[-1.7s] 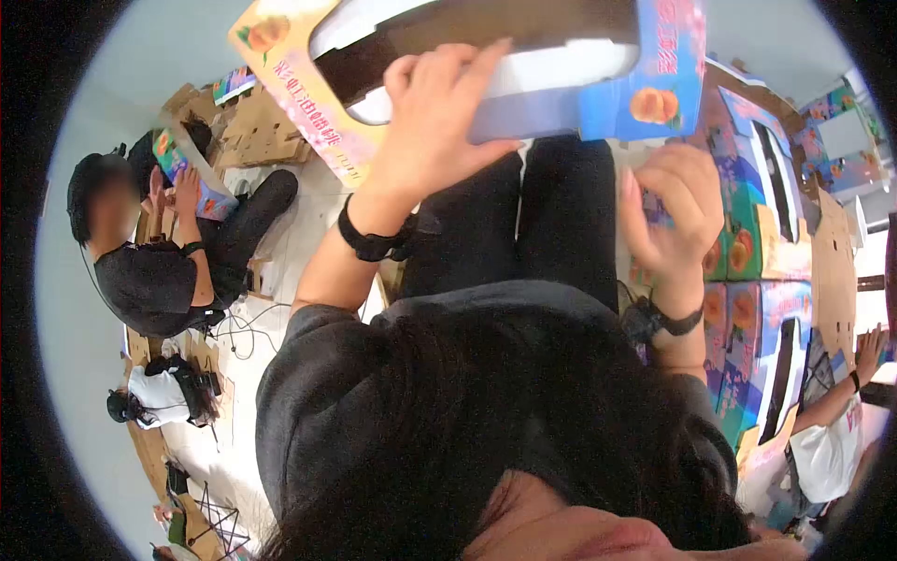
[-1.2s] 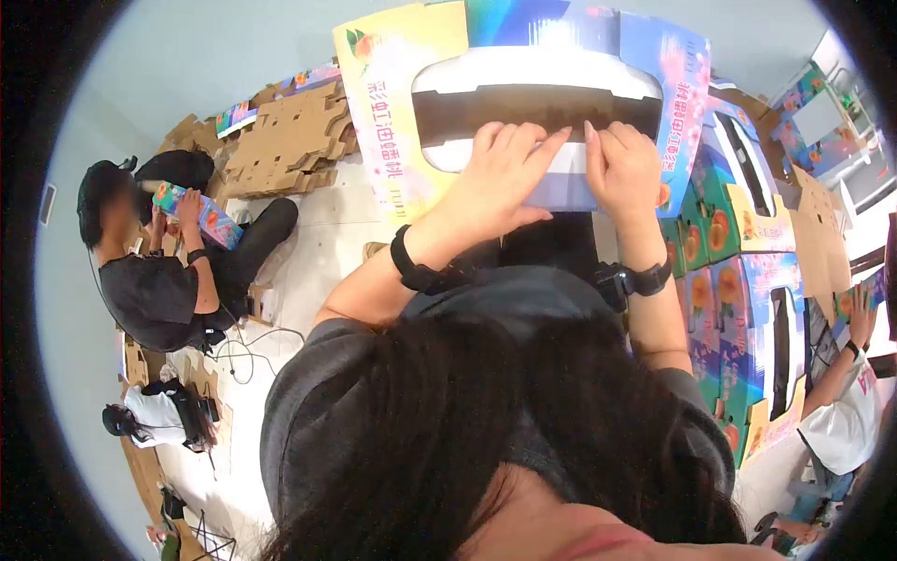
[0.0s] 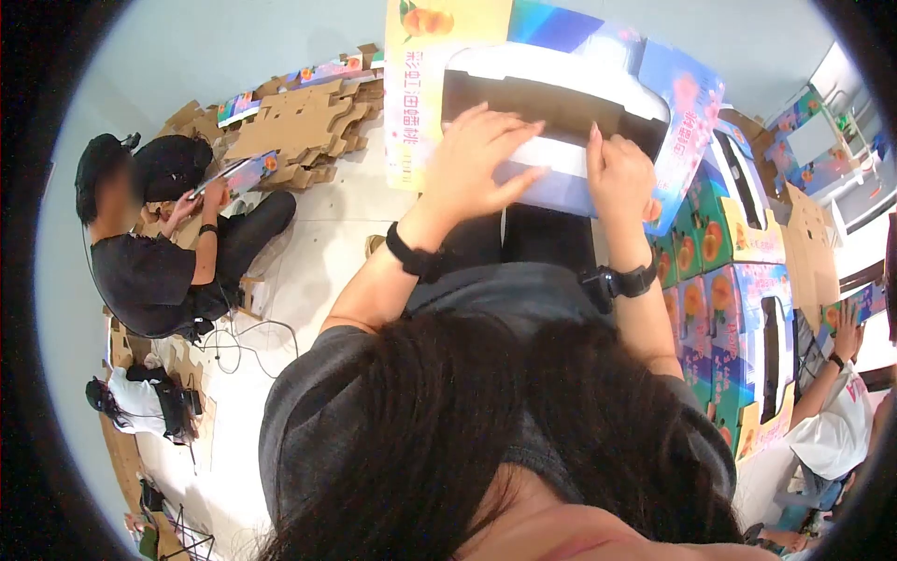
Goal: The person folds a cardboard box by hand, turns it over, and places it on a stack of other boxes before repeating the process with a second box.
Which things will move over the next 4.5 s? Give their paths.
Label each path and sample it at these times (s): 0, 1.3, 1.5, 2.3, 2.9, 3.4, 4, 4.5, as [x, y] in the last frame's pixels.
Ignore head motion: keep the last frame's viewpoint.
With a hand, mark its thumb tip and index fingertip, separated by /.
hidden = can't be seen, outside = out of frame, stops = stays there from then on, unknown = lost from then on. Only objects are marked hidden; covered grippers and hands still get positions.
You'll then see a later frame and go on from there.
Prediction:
colorful peach-print cardboard box: [549, 107] [545, 128] [545, 129] [546, 128] [545, 114] [524, 113] [530, 106] [525, 102]
left hand: [537, 167]/[541, 130] [433, 79]/[493, 59] [424, 79]/[489, 61] [443, 87]/[484, 66] [420, 128]/[478, 76] [403, 141]/[449, 89] [410, 79]/[453, 58] [516, 163]/[513, 116]
right hand: [589, 133]/[601, 161] [578, 176]/[590, 198] [576, 177]/[590, 199] [627, 181]/[592, 152] [680, 172]/[653, 112] [640, 166]/[620, 116] [622, 138]/[612, 87] [628, 83]/[604, 66]

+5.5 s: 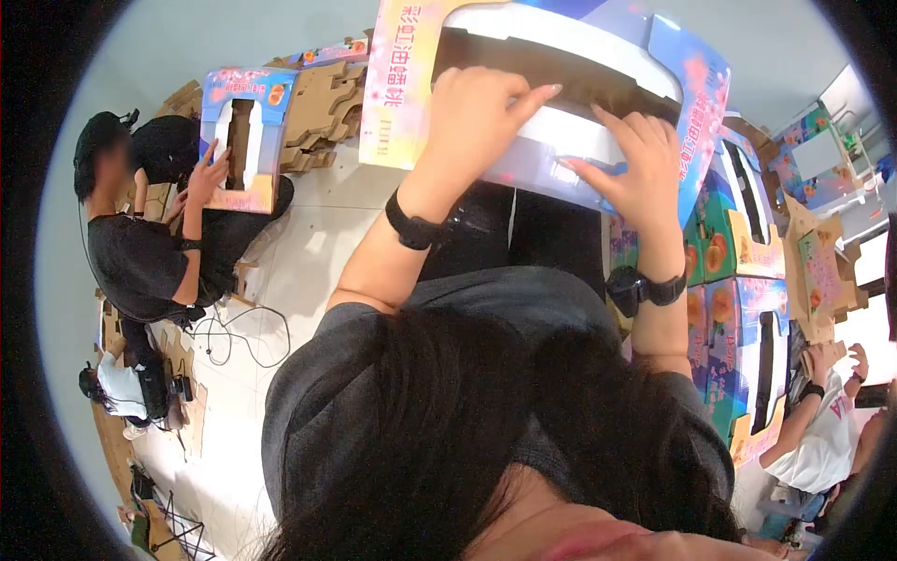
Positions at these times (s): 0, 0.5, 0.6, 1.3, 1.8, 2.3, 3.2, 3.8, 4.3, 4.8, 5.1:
colorful peach-print cardboard box: [549, 87] [539, 97] [541, 102] [542, 123] [540, 123] [540, 113] [563, 104] [572, 114] [578, 101] [573, 112] [565, 113]
left hand: [555, 96]/[519, 103] [534, 102]/[504, 119] [532, 105]/[504, 122] [524, 135]/[499, 154] [524, 137]/[499, 156] [530, 118]/[499, 140] [532, 208]/[553, 229] [506, 168]/[506, 148] [505, 142]/[506, 134] [547, 191]/[544, 169] [536, 191]/[534, 170]
right hand: [568, 165]/[599, 113] [564, 145]/[586, 128] [565, 149]/[586, 131] [562, 169]/[580, 158] [566, 169]/[579, 158] [563, 156]/[582, 149] [590, 149]/[609, 148] [596, 158]/[614, 157] [598, 144]/[616, 145] [591, 161]/[609, 160] [586, 165]/[602, 145]

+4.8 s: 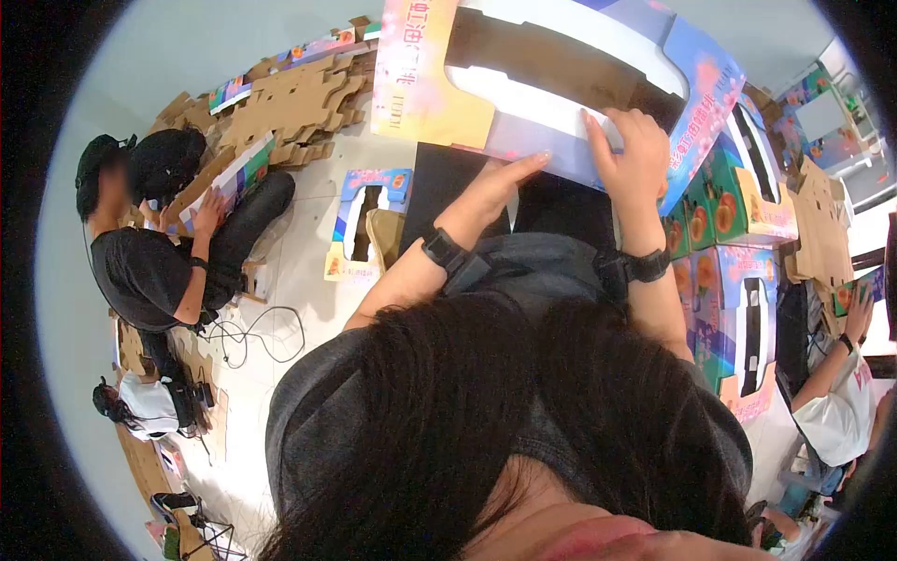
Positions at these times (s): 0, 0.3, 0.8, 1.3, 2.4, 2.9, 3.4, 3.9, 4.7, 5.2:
colorful peach-print cardboard box: [561, 73] [553, 75] [537, 68] [543, 67] [561, 90] [540, 89] [548, 67] [544, 102] [578, 104] [807, 129]
left hand: [543, 156]/[539, 135] [532, 157]/[529, 136] [525, 148]/[524, 129] [526, 153]/[532, 141] [536, 182]/[541, 156] [546, 183]/[534, 143] [542, 163]/[541, 140] [526, 154]/[532, 145] [501, 163]/[523, 153] [531, 163]/[560, 166]
right hand: [585, 120]/[604, 118] [579, 124]/[594, 103] [561, 139]/[590, 80] [648, 89]/[681, 53] [571, 142]/[609, 82] [715, 107]/[619, 94] [731, 117]/[630, 106] [695, 149]/[611, 135] [694, 190]/[676, 115] [879, 264]/[882, 209]

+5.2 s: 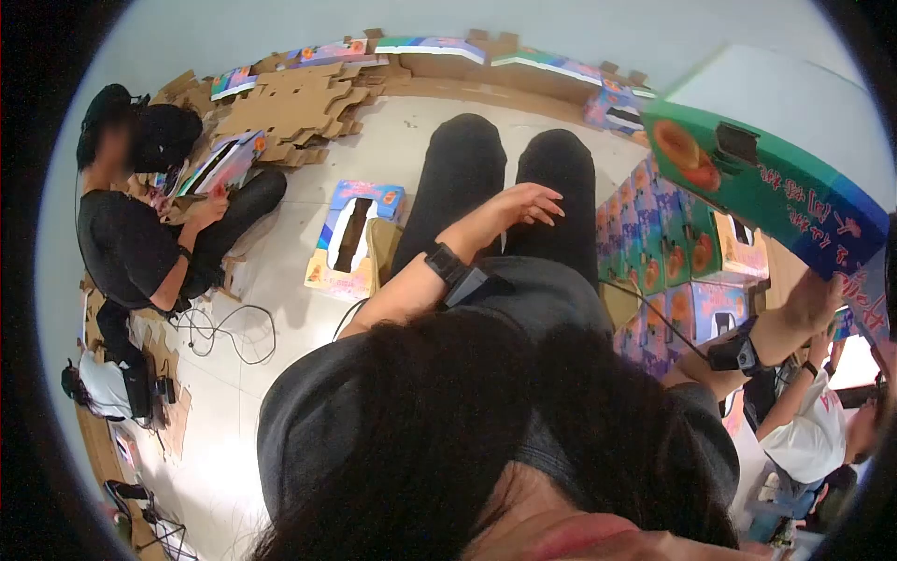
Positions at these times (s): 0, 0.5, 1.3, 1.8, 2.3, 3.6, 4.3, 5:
colorful peach-print cardboard box: [782, 175] [853, 276] [744, 373] [736, 365] [735, 362] [740, 353] stops
left hand: [536, 191]/[559, 197] [537, 193]/[559, 204] [540, 199]/[557, 206] [543, 200]/[558, 207] [543, 205]/[558, 210] [366, 330]/[372, 334] [342, 318]/[341, 324] [361, 262]/[331, 234]
right hand: [843, 285]/[848, 241] [813, 333]/[853, 327] [719, 373]/[753, 342] [715, 363]/[747, 336] [716, 350]/[746, 333] [541, 203]/[568, 203] [550, 176]/[573, 185] [544, 167]/[568, 174]

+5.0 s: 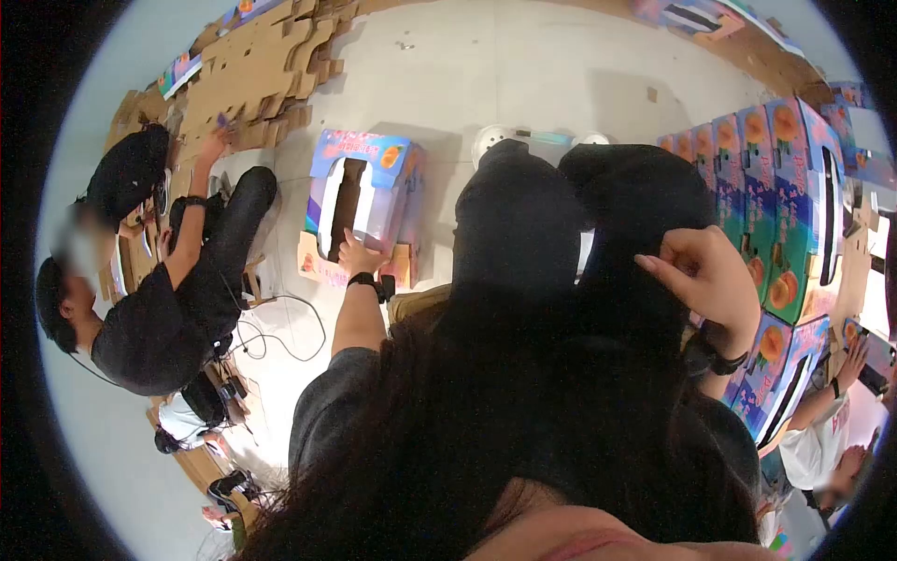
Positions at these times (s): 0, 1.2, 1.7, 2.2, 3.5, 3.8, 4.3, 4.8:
colorful peach-print cardboard box with purple stripe: [356, 205] [585, 132] [642, 196] [656, 222] [668, 332] [668, 340] [658, 319] [684, 312]
left hand: [389, 256]/[345, 231] [546, 391]/[495, 457] [570, 411]/[566, 424] [642, 416]/[628, 404] [536, 523]/[610, 441] [527, 555]/[588, 477] [489, 545]/[564, 417] [525, 553]/[612, 435]
right hand: [643, 263]/[674, 275] [752, 481]/[751, 492] [705, 368]/[748, 347] [685, 376]/[729, 370] [775, 494]/[798, 488] [760, 500]/[785, 497] [721, 506]/[768, 510] [788, 459]/[823, 459]

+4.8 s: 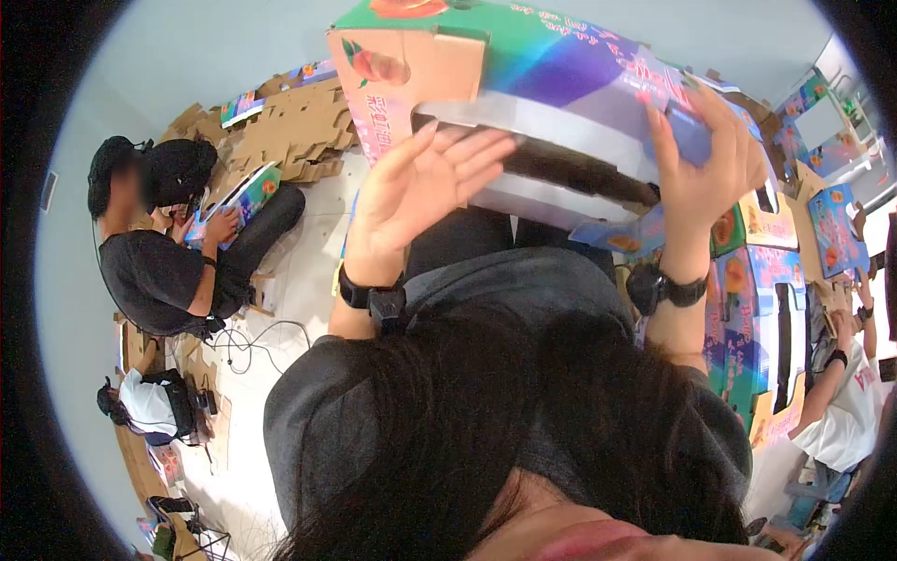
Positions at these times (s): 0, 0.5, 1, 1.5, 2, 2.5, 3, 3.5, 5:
colorful peach-print cardboard box with purple stripe: [549, 129] [536, 115] [517, 95] [520, 94] [524, 95] [522, 93] [520, 93] [519, 93] [525, 130]
left hand: [424, 119]/[484, 115] [522, 178]/[515, 124] [519, 108]/[496, 102] [517, 117]/[496, 112] [519, 120]/[499, 111] [512, 113]/[495, 109] [511, 113]/[493, 109] [510, 113]/[492, 108] [517, 180]/[509, 160]
right hand: [645, 107]/[691, 97] [606, 36]/[639, 29] [582, 71]/[596, 59] [548, 127]/[580, 111] [553, 126]/[580, 109] [547, 119]/[577, 103] [539, 122]/[577, 108] [542, 120]/[575, 107] [671, 117]/[610, 86]

